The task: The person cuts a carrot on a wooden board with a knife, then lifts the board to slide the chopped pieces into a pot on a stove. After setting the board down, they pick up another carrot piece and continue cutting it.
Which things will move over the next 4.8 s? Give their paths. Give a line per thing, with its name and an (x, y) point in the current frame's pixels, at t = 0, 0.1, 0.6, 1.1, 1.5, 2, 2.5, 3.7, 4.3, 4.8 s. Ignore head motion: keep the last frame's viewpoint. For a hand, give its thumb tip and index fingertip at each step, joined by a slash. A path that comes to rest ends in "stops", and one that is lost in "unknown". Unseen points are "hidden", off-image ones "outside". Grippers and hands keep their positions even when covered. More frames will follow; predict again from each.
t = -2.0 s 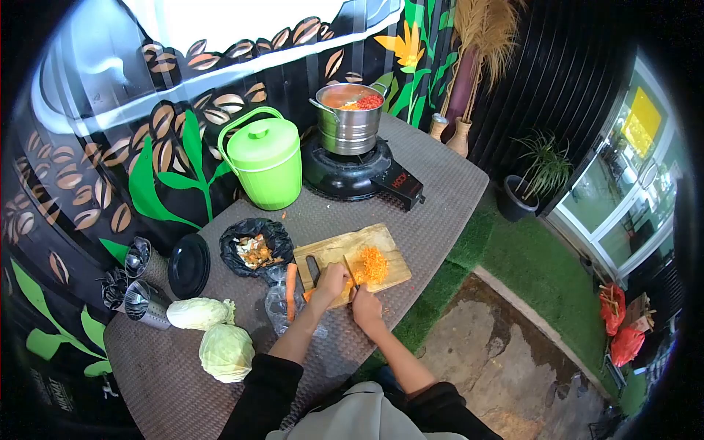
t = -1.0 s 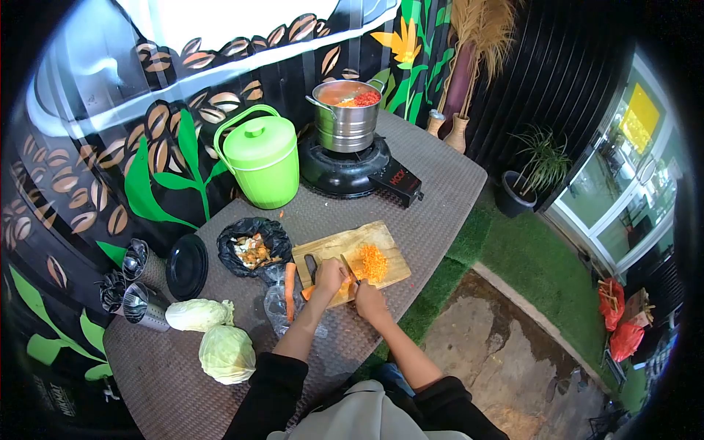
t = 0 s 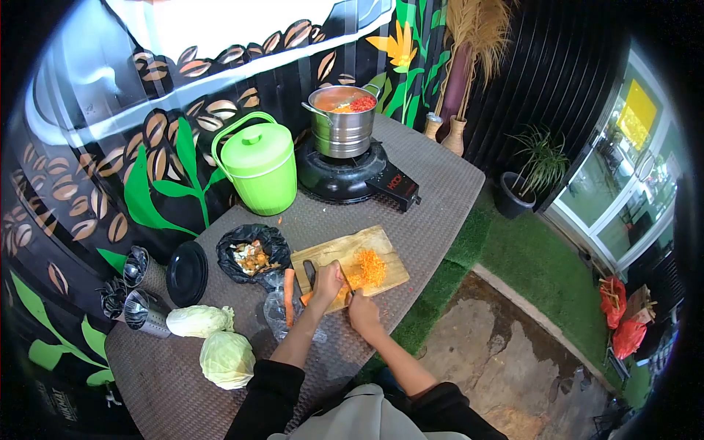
left hand: (340, 280)/(335, 277) (340, 281)/(335, 277) (338, 281)/(335, 277) (337, 280)/(335, 278) (338, 280)/(334, 279) (340, 282)/(336, 280) (334, 275)/(337, 273) (333, 296)/(334, 289) (340, 296)/(336, 293) (343, 291)/(343, 289)
right hand: (348, 294)/(358, 298) (348, 294)/(358, 298) (350, 292)/(359, 296) (348, 290)/(357, 292) (348, 290)/(357, 293) (344, 292)/(354, 295) (353, 292)/(362, 296) (357, 310)/(365, 305) (362, 300)/(370, 297) (361, 304)/(368, 302)

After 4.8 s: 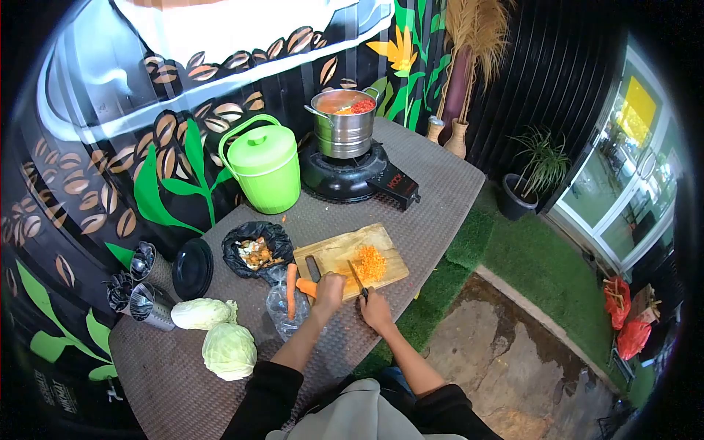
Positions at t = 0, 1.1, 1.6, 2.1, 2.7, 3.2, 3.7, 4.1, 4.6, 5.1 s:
kitchen knife with black handle: (357, 279) (352, 276) (350, 274) stops
right hand: (361, 297)/(368, 295) (354, 291)/(364, 293) (353, 289)/(363, 291) stops

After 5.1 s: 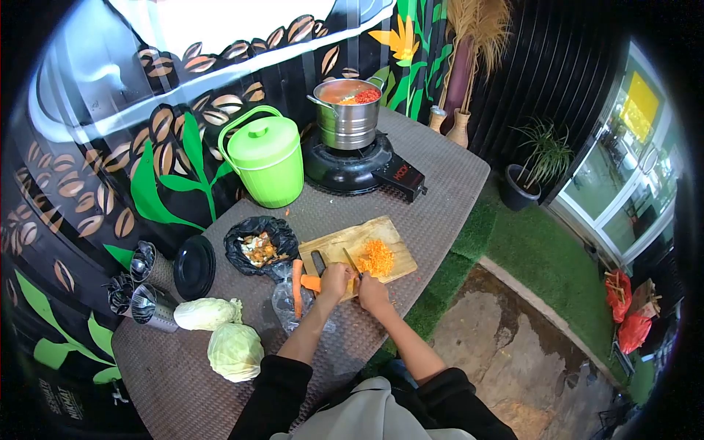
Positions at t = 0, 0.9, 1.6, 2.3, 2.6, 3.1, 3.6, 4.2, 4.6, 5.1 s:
right hand: (360, 281)/(367, 281) (360, 290)/(371, 291) (356, 287)/(366, 288) (356, 284)/(366, 286) (356, 285)/(365, 286) (355, 289)/(366, 291) (356, 285)/(365, 286) (364, 288)/(373, 292) (375, 275)/(381, 280) (372, 280)/(381, 283)

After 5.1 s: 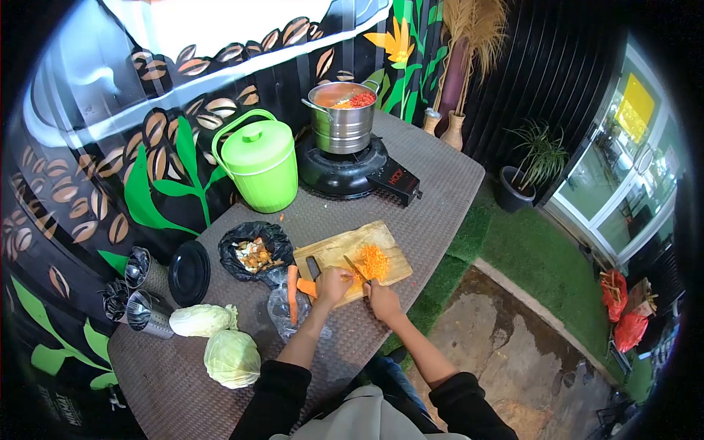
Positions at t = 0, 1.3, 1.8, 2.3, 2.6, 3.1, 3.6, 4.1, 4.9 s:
kitchen knife with black handle: (359, 271) (356, 268) (357, 270) (352, 283) (365, 268) (366, 269) (367, 272) (364, 268) (391, 249)
thick carrot chunk: (307, 287) (307, 287) (307, 287) (307, 287) (307, 287) (307, 287) (322, 287) (300, 291) (290, 279)
left hand: (354, 281)/(352, 277) (354, 278)/(351, 275) (350, 276)/(349, 274) (346, 266)/(345, 266) (343, 264)/(342, 266) (352, 269)/(348, 272) (324, 301)/(330, 282) (301, 273)/(279, 264) (322, 291)/(299, 274)
right hand: (367, 285)/(376, 289) (363, 281)/(373, 283) (362, 284)/(372, 287) (356, 293)/(367, 297) (370, 283)/(380, 290) (374, 282)/(382, 289) (378, 283)/(386, 288) (375, 281)/(380, 285) (399, 263)/(400, 263)

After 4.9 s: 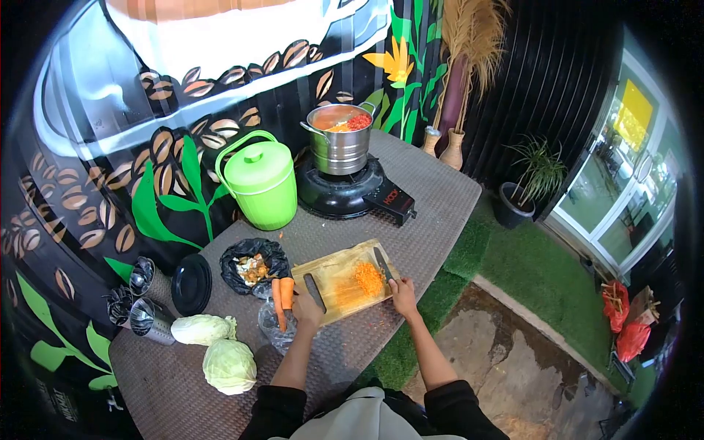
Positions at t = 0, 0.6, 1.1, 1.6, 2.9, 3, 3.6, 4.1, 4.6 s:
kitchen knife with black handle: (384, 267) (397, 263) (392, 148) (354, 90) (336, 110) (333, 101) (339, 112) (339, 97) (344, 99)
wooden cutting board: (344, 282) (345, 282) (326, 181) (304, 109) (310, 92) (309, 91) (305, 75) (313, 76) (312, 78)
pile of chopped carrot: (367, 277) (371, 278) (351, 166) (335, 92) (362, 92) stops
left hand: (316, 306)/(295, 289) (320, 303)/(312, 286) (287, 212)/(280, 195) (288, 118)/(278, 111) (314, 97)/(295, 93) (310, 98)/(292, 93) (302, 78)/(280, 73) (311, 83)/(292, 73) (304, 78)/(280, 74)
right hand: (391, 281)/(393, 281) (403, 280)/(401, 286) (411, 165)/(406, 176) (364, 97)/(364, 103) (337, 112)/(344, 117) (341, 107)/(348, 114) (348, 116)/(356, 122) (345, 100)/(345, 102) (352, 106)/(357, 110)

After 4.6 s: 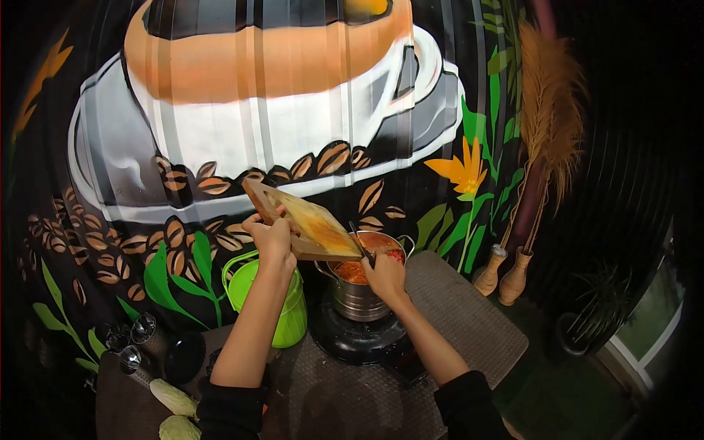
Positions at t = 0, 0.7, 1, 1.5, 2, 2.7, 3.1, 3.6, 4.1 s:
kitchen knife with black handle: (361, 244) (379, 248) (358, 245) (382, 267) (348, 266) (365, 270) (371, 263) (357, 266) (392, 335)
wooden cutting board: (305, 223) (294, 224) (289, 231) (288, 221) (294, 222) (287, 221) (292, 225) (289, 231) (284, 348)
left hand: (290, 224)/(264, 212) (275, 224)/(249, 214) (268, 231)/(256, 218) (277, 223)/(251, 213) (286, 228)/(261, 214) (272, 222)/(251, 210) (284, 229)/(258, 215) (281, 237)/(256, 222) (236, 359)/(228, 328)
right hand: (368, 257)/(377, 260) (384, 266)/(377, 283) (374, 260)/(362, 274) (387, 277)/(389, 282) (359, 274)/(361, 283) (384, 285)/(373, 301) (383, 270)/(388, 275) (367, 278)/(375, 287) (389, 350)/(382, 350)

